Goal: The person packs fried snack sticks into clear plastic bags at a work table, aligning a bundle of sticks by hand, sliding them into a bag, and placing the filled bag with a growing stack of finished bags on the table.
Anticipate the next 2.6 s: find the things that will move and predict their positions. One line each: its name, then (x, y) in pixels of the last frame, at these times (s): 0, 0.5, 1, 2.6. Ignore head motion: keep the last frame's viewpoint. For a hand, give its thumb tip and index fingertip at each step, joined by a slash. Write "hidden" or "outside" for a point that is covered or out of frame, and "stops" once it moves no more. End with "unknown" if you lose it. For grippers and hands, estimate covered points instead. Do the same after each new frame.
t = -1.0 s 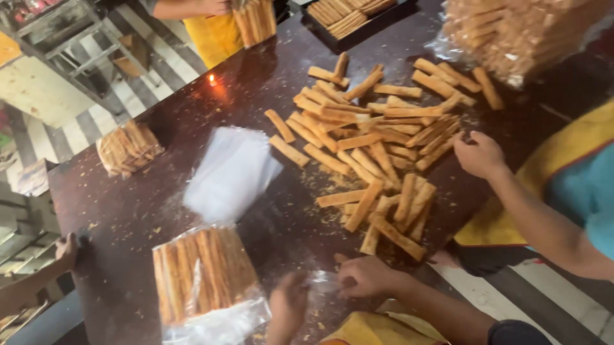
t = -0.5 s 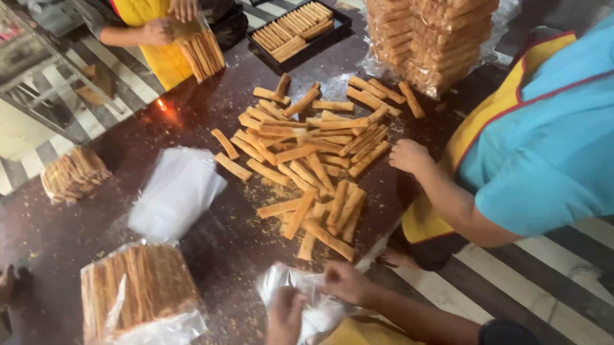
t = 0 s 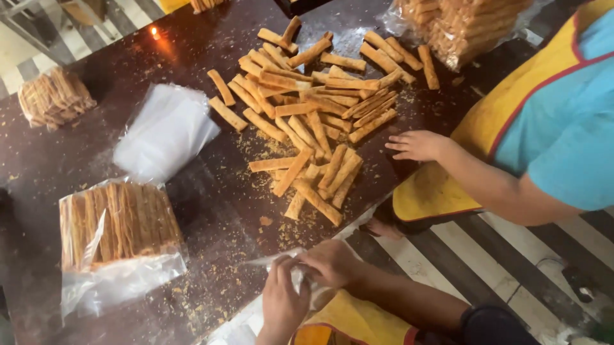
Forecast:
clear plastic bag: (283, 276) (275, 255) (244, 228) hidden
small bunch of fried snack sticks: (327, 58) (327, 58) (327, 58) (295, 48)
left hand: (296, 273)/(288, 259) (289, 274)/(288, 269) (264, 292)/(254, 256) unknown
right hand: (305, 264)/(299, 255) (271, 271)/(268, 269) (262, 220)/(256, 214) (301, 74)/(307, 68)

